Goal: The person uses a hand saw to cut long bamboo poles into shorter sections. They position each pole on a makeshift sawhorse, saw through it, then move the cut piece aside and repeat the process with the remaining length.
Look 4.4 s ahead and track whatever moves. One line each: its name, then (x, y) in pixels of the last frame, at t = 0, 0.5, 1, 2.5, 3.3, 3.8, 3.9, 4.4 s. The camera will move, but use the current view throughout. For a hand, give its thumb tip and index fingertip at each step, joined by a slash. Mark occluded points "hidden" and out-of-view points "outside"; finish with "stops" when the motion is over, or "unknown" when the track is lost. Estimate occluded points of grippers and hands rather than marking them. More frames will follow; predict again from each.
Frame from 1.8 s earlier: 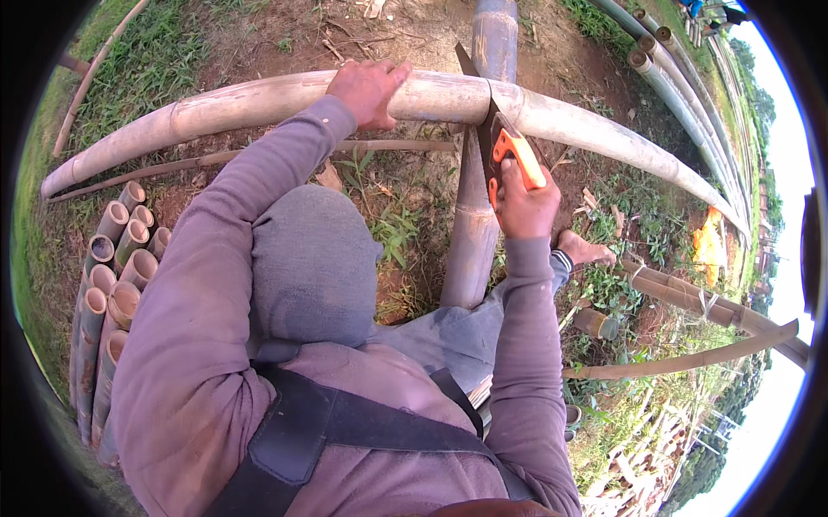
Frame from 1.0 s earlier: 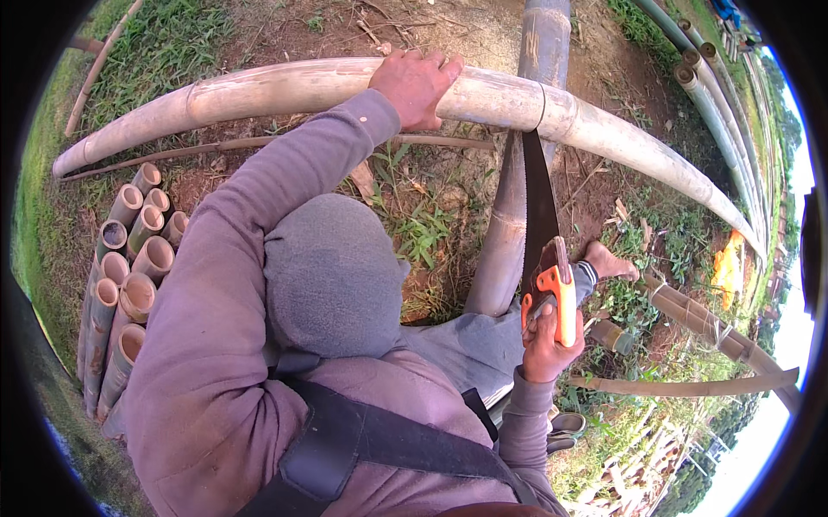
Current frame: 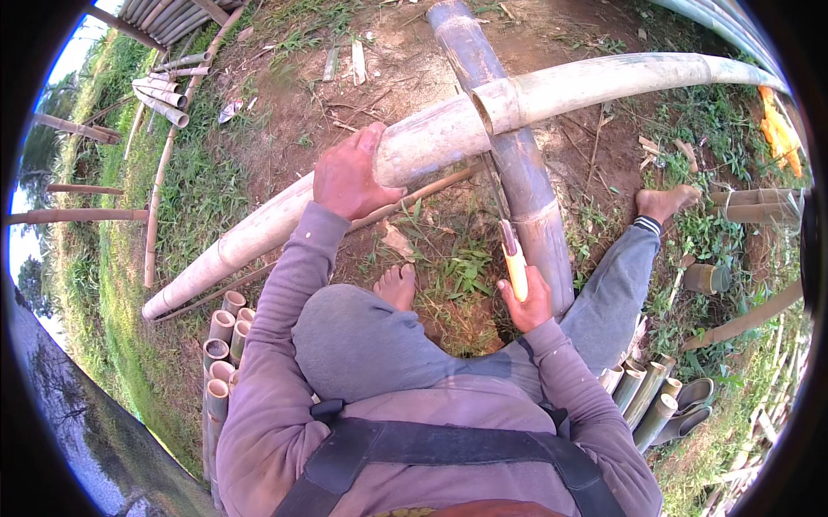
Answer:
hand saw with orange handle: (506, 226) (477, 220) stops
short pale bamboo section: (291, 213) (243, 294) (267, 295) (213, 463) (209, 445) hidden hidden hidden
long pale bamboo pole: (640, 74) (640, 74) (640, 74) (640, 74) (640, 74) (640, 74) (640, 74) (707, 74)
left hand: (398, 190)/(379, 126) (399, 252)/(369, 170) (219, 309)/(225, 266) (203, 405)/(195, 404) (200, 389)/(184, 376) (352, 209)/(344, 159) (463, 156)/(467, 91) (516, 121)/(513, 59)
right hand: (501, 283)/(516, 270) (499, 192)/(481, 176) (729, 105)/(713, 96) (224, 389)/(215, 370) (515, 252)/(517, 243) (510, 263)/(511, 257) (509, 266)/(510, 260) (512, 269)/(516, 262)

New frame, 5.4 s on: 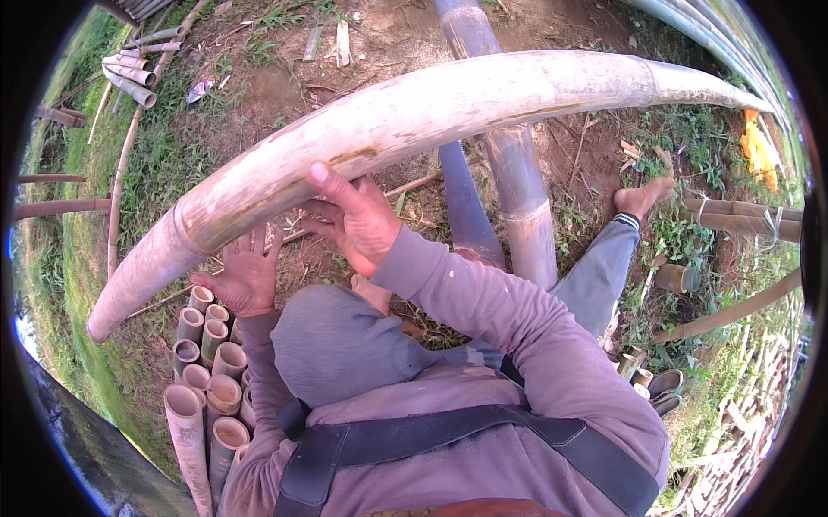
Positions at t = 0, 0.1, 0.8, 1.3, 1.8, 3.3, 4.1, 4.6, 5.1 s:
long pale bamboo pole: (440, 103) (430, 126) (286, 171) (249, 208) (217, 245) (217, 245) (217, 245) (245, 208) (378, 143)
thin bamboo measuring strip: (291, 238) (291, 238) (291, 238) (291, 238) (253, 258) (217, 263) (208, 254) (213, 220) (261, 186)
left hand: (191, 277)/(229, 219) (168, 272)/(190, 224) (141, 270)/(155, 260) (227, 227)/(227, 241) (294, 242)/(289, 239) (225, 274)/(201, 263) (220, 259)/(198, 249) (258, 217)/(235, 196) (305, 179)/(298, 162)
right hand: (323, 158)/(313, 165) (342, 213)/(335, 205) (396, 116)/(393, 132) (424, 140)/(410, 101) (413, 222)/(389, 189) (392, 202)/(362, 175) (385, 186)/(360, 162) (370, 153)/(355, 131) (446, 260)/(454, 246)

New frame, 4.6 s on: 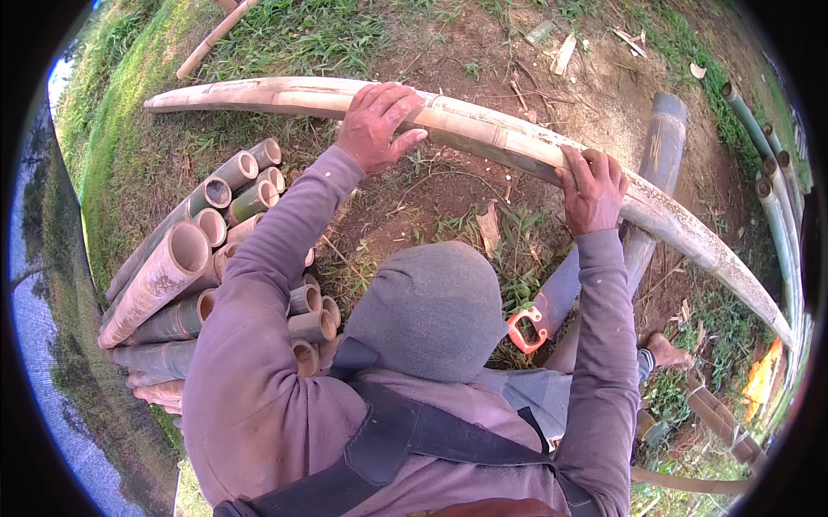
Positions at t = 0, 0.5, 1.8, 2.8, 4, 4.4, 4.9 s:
hand saw with orange handle: (556, 295) (556, 295) (648, 388) (630, 314) (608, 310) (632, 232) (637, 217)
long pale bamboo pole: (505, 140) (610, 191) (621, 201) (603, 193) (590, 183) (573, 178) (570, 178)
thin bamboo measuring strip: (375, 97) (468, 117) (459, 120) (449, 118) (404, 174) stops
left hand: (422, 133)/(417, 97) (489, 141)/(494, 123) (488, 127)/(490, 108) (488, 130)/(490, 111) (460, 151)/(478, 96) (467, 149)/(484, 98) (471, 151)/(488, 100)
right hand: (560, 173)/(567, 148) (526, 293)/(539, 287) (566, 411)/(598, 403) (566, 338)/(596, 325) (561, 361)/(589, 346) (598, 287)/(622, 274) (611, 274)/(629, 261)

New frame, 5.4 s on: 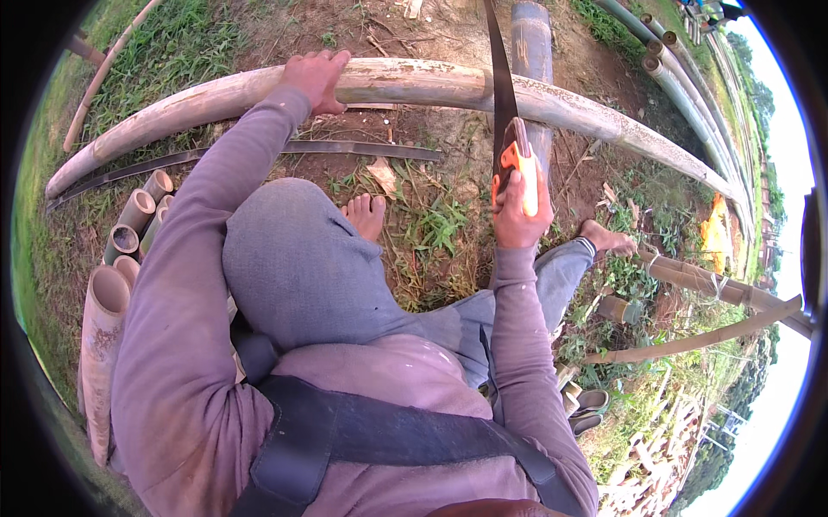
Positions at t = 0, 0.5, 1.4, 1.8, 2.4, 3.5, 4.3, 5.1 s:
hand saw with orange handle: (506, 103) (505, 126) (502, 207) (503, 126) (502, 158) (509, 204) (501, 78) (503, 202)
right hand: (513, 186)/(525, 169) (512, 193)/(522, 175) (508, 284)/(520, 259) (512, 189)/(520, 172) (508, 221)/(521, 202) (516, 270)/(517, 269) (511, 130)/(511, 134) (502, 272)/(508, 272)

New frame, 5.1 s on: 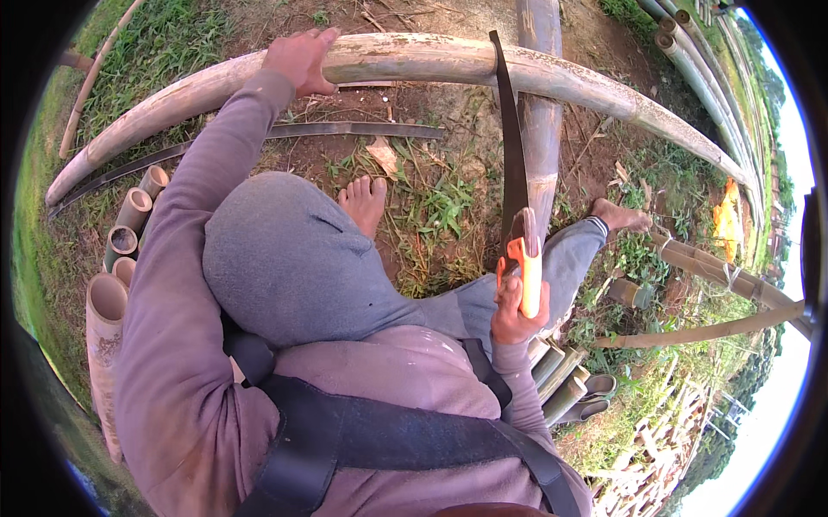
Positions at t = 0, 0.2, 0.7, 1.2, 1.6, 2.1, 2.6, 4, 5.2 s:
hand saw with orange handle: (516, 187) (516, 112) (513, 168) (520, 199) (518, 120) (510, 76) (511, 62) (517, 203) (519, 205)
long pale bamboo pole: (427, 58) (433, 59) (427, 61) (431, 58) (438, 56) (444, 56) (439, 57) (430, 58) (444, 59)
right hand: (512, 263)/(518, 262) (525, 184)/(526, 188) (518, 234)/(518, 236) (527, 278)/(527, 274) (525, 190)/(524, 190) (518, 130)/(520, 135) (519, 106)/(520, 115) (518, 268)/(520, 267) (517, 279)/(525, 282)

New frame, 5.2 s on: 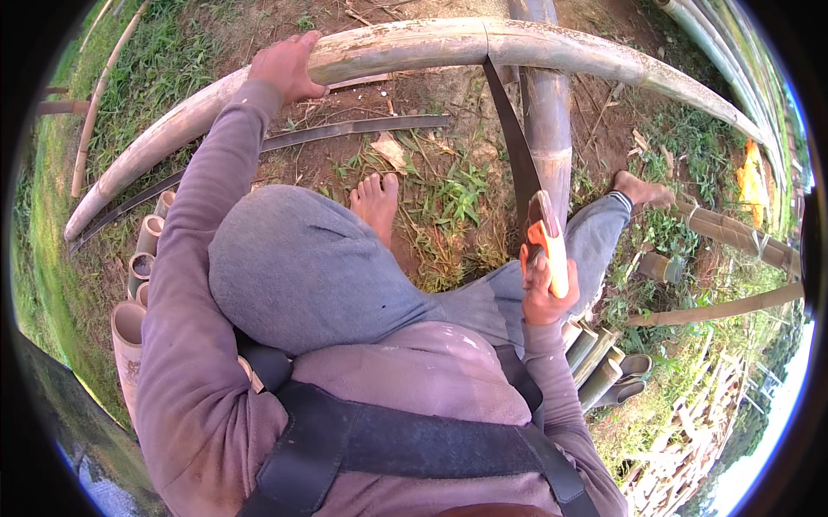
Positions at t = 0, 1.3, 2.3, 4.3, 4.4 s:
hand saw with orange handle: (528, 181) (504, 128) (495, 51) (487, 59) (485, 58)
long pale bamboo pole: (427, 43) (386, 43) stops
left hand: (315, 89)/(311, 32) (306, 93)/(295, 35) (310, 88)/(303, 30) (305, 96)/(295, 39) (304, 96)/(295, 40)
right hand: (536, 259)/(544, 262) (503, 201)/(517, 203) (492, 100)/(503, 111) (480, 124)/(493, 131) (476, 101)/(489, 109)

